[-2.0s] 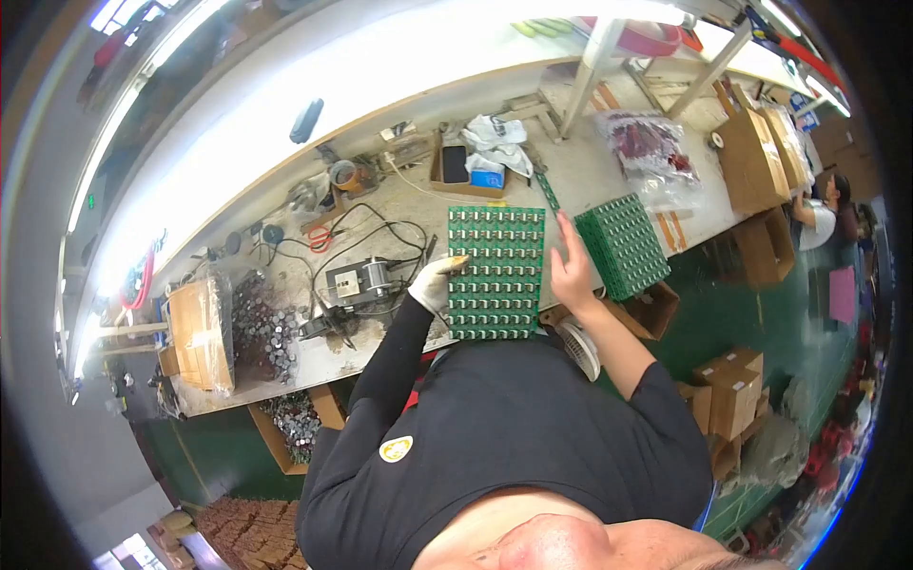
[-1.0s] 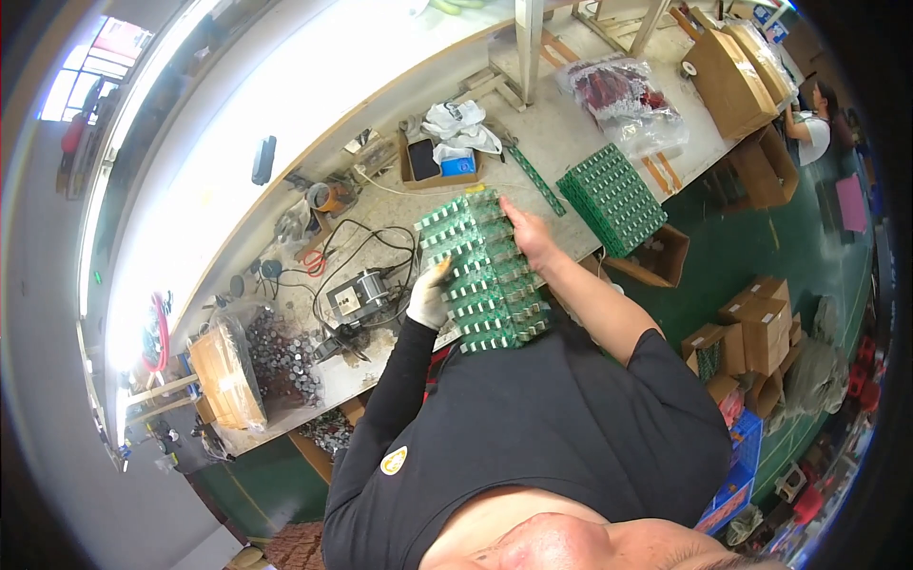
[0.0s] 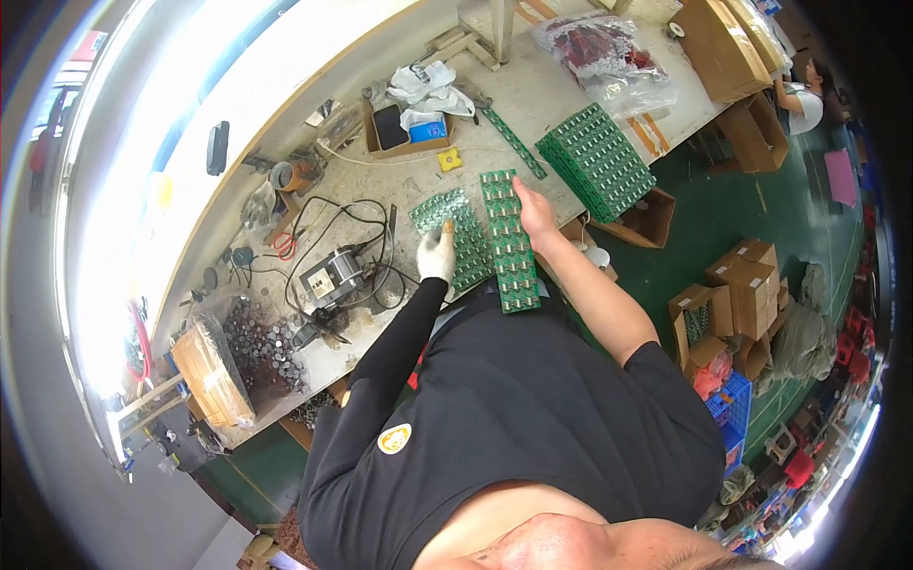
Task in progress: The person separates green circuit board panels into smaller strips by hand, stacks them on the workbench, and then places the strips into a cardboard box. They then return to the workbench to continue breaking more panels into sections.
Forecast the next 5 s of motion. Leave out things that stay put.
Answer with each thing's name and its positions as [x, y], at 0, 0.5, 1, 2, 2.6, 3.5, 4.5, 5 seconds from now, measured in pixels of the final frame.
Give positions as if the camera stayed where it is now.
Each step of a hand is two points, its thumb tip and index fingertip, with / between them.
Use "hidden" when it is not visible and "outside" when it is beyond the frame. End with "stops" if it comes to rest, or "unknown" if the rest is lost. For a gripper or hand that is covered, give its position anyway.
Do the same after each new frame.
green circuit board strip: [518, 239] [488, 241] [487, 251] [501, 123] [515, 145] stops
green circuit board strip: [501, 242] [467, 245] [466, 255] [424, 269] [428, 302] [431, 307] [424, 295] [435, 297]
left hand: [448, 225]/[442, 227] [439, 220]/[465, 225] [440, 225]/[467, 230] [413, 254]/[427, 252] [428, 267]/[427, 258] [419, 272]/[430, 272] [420, 269]/[424, 268] [432, 267]/[441, 260]
right hand: [518, 179]/[500, 191] [486, 175]/[463, 187] [479, 185]/[461, 200] [494, 128]/[508, 131] [409, 204]/[427, 223] [407, 242]/[416, 257] [393, 240]/[414, 250] [414, 237]/[430, 248]

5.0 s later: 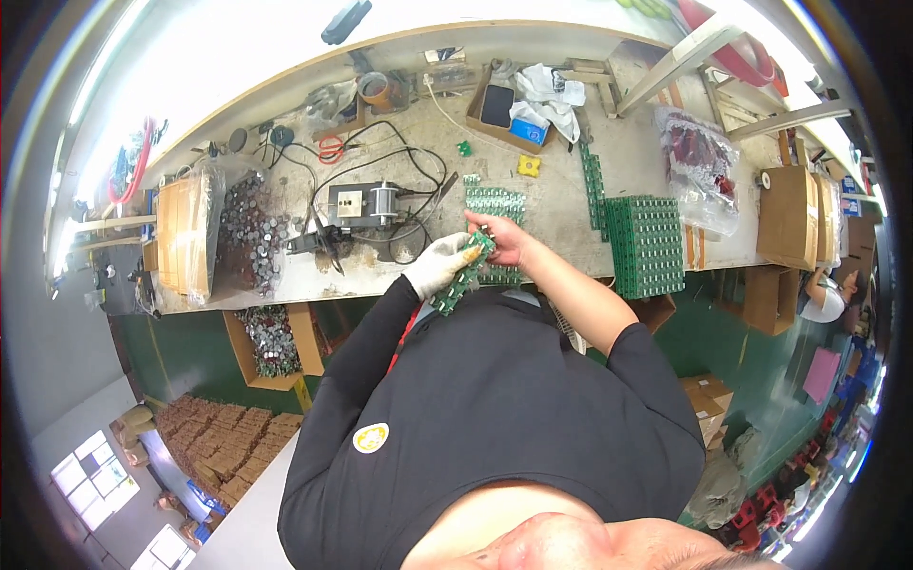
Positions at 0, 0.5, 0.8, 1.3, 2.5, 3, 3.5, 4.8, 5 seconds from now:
green circuit board strip: [461, 278] [458, 274] [460, 272] [443, 281] [465, 281] [460, 248] [464, 252] [503, 155] [503, 155]
left hand: [479, 250]/[486, 248] [465, 266]/[472, 264] [467, 260]/[475, 257] [451, 289]/[454, 271] [457, 254]/[465, 272] [432, 223]/[447, 234] [434, 223]/[445, 238] [460, 205]/[460, 216] [455, 265]/[455, 275]
right hand: [470, 214]/[479, 233] [472, 231]/[471, 242] [473, 225]/[464, 228] [491, 152]/[495, 157] [458, 254]/[456, 265] [466, 223]/[459, 237] [461, 236]/[458, 242] [539, 208]/[550, 198] [638, 245]/[675, 245]

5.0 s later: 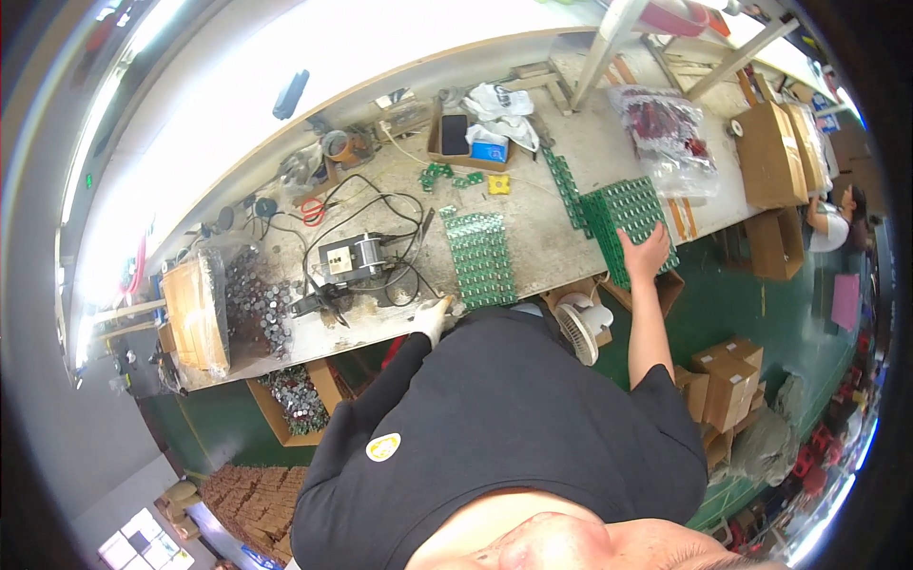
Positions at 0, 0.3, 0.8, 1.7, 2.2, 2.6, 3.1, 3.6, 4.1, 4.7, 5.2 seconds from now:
green circuit board panel: [636, 227] [636, 227] [640, 227] [643, 228] [654, 215] [667, 203] [591, 188] [479, 254] [481, 261] [484, 261] [479, 273]
left hand: [449, 297]/[452, 306] [443, 275]/[448, 279] [470, 282]/[468, 285] [469, 285]/[468, 288] [468, 284]/[468, 288] [466, 285]/[466, 289] [443, 231]/[486, 250] [441, 240]/[453, 230] [448, 242]/[457, 229] [448, 239]/[460, 234] [441, 248]/[456, 247]
right hand: [620, 232]/[656, 221] [608, 245]/[652, 218] [628, 238]/[645, 220] [626, 240]/[637, 218] [647, 226]/[653, 214] [683, 214]/[684, 208] [640, 218]/[630, 199] [560, 194]/[543, 196] [530, 172]/[503, 179] [515, 172]/[491, 183] [498, 188]/[481, 202]

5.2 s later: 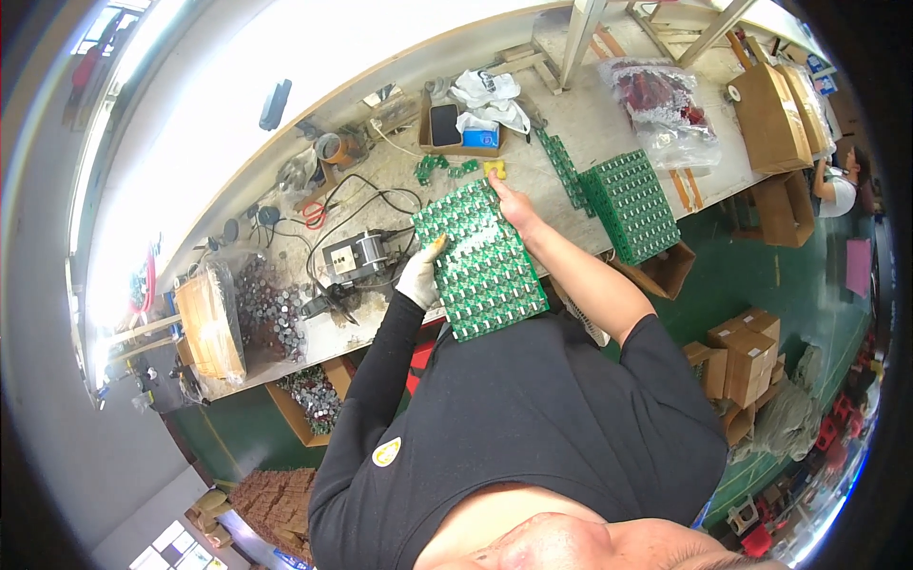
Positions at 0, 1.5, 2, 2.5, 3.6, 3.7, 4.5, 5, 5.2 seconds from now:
green circuit board panel: [479, 259] [476, 249] [480, 255] [478, 249] hidden hidden hidden hidden [495, 237]
green circuit board strip: hidden [515, 233] [559, 162] stops
green circuit board panel: [635, 204] [635, 204] [635, 204] [638, 202] [465, 239] [466, 241] [484, 257] [471, 255] [451, 259]
green circuit board strip: hidden hidden hidden hidden hidden hidden hidden [524, 259] [567, 220]
left hand: [441, 237]/[455, 235] [440, 232]/[453, 227] [460, 238]/[461, 242] [462, 246]/[435, 243] [420, 219]/[435, 210] [423, 221]/[438, 213] [439, 234]/[451, 227] [432, 238]/[449, 230] [424, 252]/[436, 245]
right hand: [493, 172]/[477, 188] [509, 207]/[496, 216] [566, 191]/[577, 183] [619, 222]/[638, 197] [510, 167]/[494, 172] [510, 164]/[492, 171] [501, 168]/[479, 183] [500, 183]/[491, 196] [531, 163]/[538, 172]

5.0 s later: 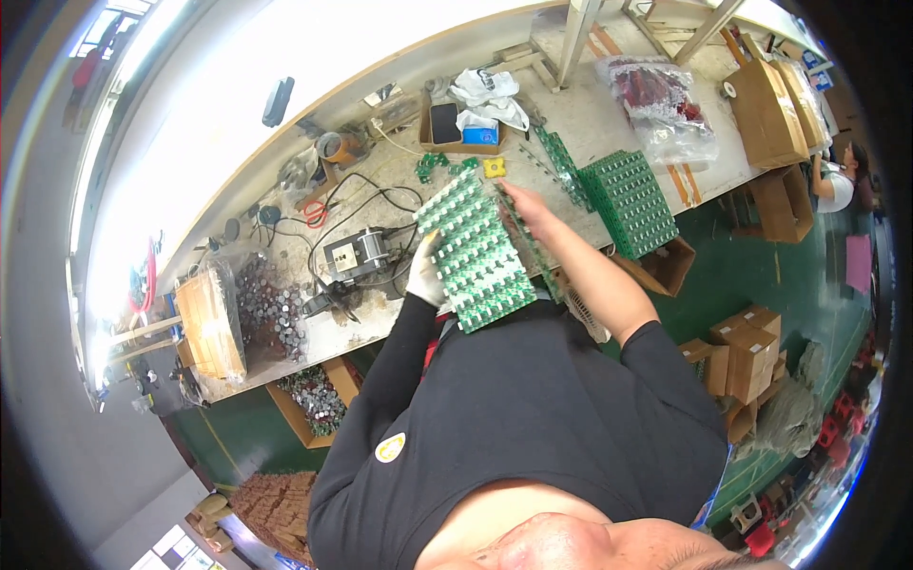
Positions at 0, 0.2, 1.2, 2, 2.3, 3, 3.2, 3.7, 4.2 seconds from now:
green circuit board panel: [475, 249] [454, 255] [478, 248] [478, 247] hidden hidden hidden hidden hidden
green circuit board strip: [531, 247] [567, 216] [551, 185] stops
green circuit board panel: [633, 202] [633, 202] [638, 201] [572, 177] [488, 230] [501, 245] [503, 246] [510, 251] [476, 259]
left hand: [436, 233]/[453, 225] [427, 248]/[439, 242] [457, 233]/[454, 236] [471, 216]/[517, 237] [443, 214]/[462, 205] [457, 222]/[471, 218] [458, 224]/[472, 219] [463, 230]/[477, 226] [444, 241]/[459, 235]
right hand: [504, 179]/[494, 193] [534, 161]/[541, 170] [616, 221]/[628, 198] [606, 206]/[590, 191] [556, 203]/[548, 185] [537, 149]/[518, 161] [538, 149]/[518, 158] [526, 161]/[509, 174] [530, 168]/[527, 186]

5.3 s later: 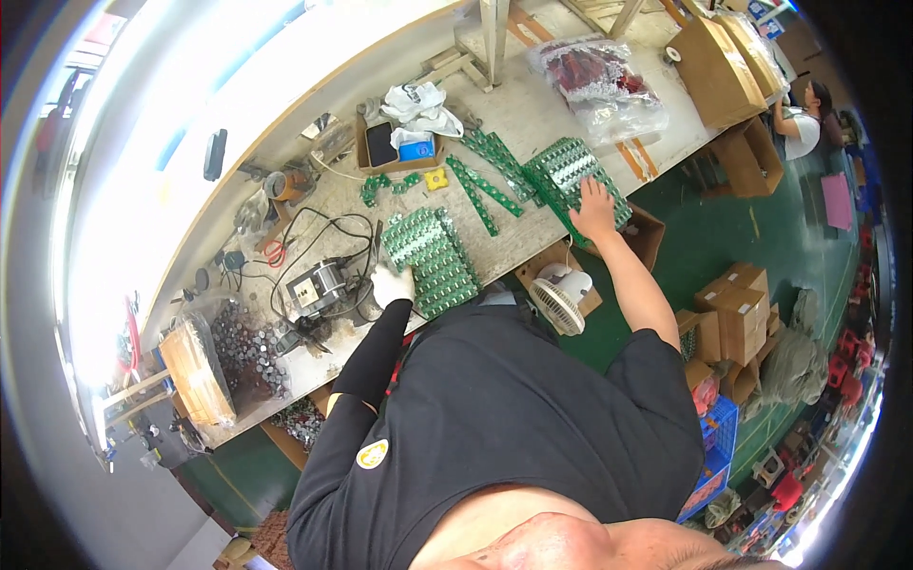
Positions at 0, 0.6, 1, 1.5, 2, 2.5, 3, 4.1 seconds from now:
green circuit board panel: [431, 261] [406, 233] hidden hidden hidden hidden hidden hidden
green circuit board panel: [583, 185] [460, 253] [461, 255] [452, 263] [426, 270] [427, 267] [430, 261] hidden
green circuit board strip: hidden hidden hidden hidden [519, 229] [513, 167] [513, 167] hidden
green circuit board panel: hidden [581, 187] [581, 187] [581, 187] [581, 187] [581, 187] [580, 184] [434, 242]
left hand: [409, 267]/[382, 266] [402, 222]/[461, 223] [424, 225]/[442, 217] [425, 229]/[436, 226] [395, 245]/[410, 241] [409, 258]/[412, 261] [410, 259]/[379, 265] [418, 231]/[429, 217]
right hand: [576, 210]/[585, 180] [542, 214]/[520, 204] [509, 159]/[492, 165] [490, 154]/[471, 168] [491, 163]/[489, 176] [502, 148]/[519, 144] [564, 217]/[580, 188] [522, 177]/[509, 167]

